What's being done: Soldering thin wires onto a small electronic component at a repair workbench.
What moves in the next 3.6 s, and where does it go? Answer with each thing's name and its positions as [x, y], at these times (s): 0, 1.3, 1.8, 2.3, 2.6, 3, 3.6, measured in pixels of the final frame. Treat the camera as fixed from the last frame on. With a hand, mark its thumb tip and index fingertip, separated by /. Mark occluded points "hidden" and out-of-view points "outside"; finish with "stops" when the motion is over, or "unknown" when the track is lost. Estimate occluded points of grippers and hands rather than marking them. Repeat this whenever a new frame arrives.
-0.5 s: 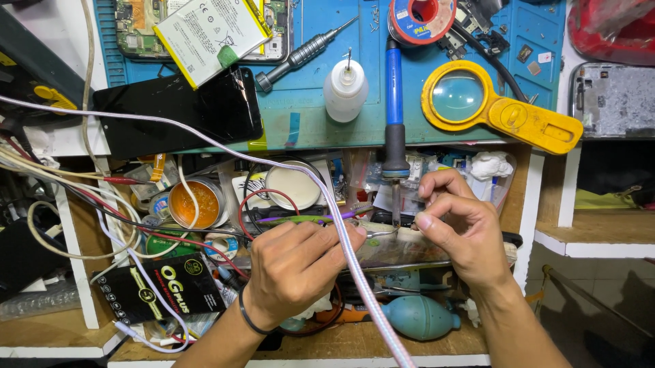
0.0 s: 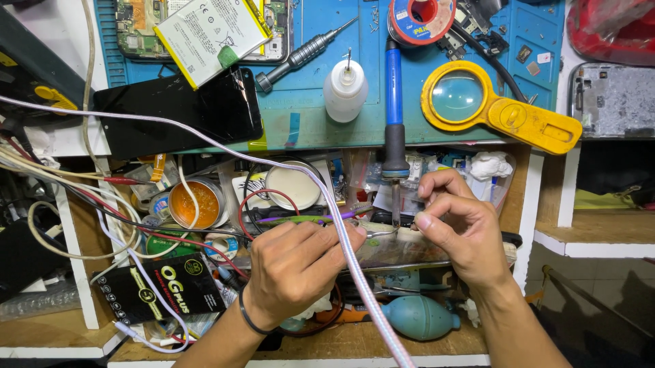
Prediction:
curved metal tweezers: [375, 234] [376, 235] [376, 237] [376, 238] [355, 230] [317, 181] [361, 169]
small electronic component with thin wires: [423, 204] [422, 205] [422, 203] [420, 202] [423, 205] [442, 191] [472, 167]
left hand: [352, 238]/[360, 234] [352, 238]/[362, 234] [351, 239]/[364, 235] [352, 243]/[363, 239] [336, 241]/[345, 231] [300, 197]/[307, 186] [341, 170]/[351, 173]
right hand: [418, 220]/[418, 228] [419, 219]/[421, 231] [421, 217]/[422, 228] [420, 215]/[419, 226] [428, 205]/[423, 219] [447, 195]/[437, 208] [477, 172]/[471, 180]

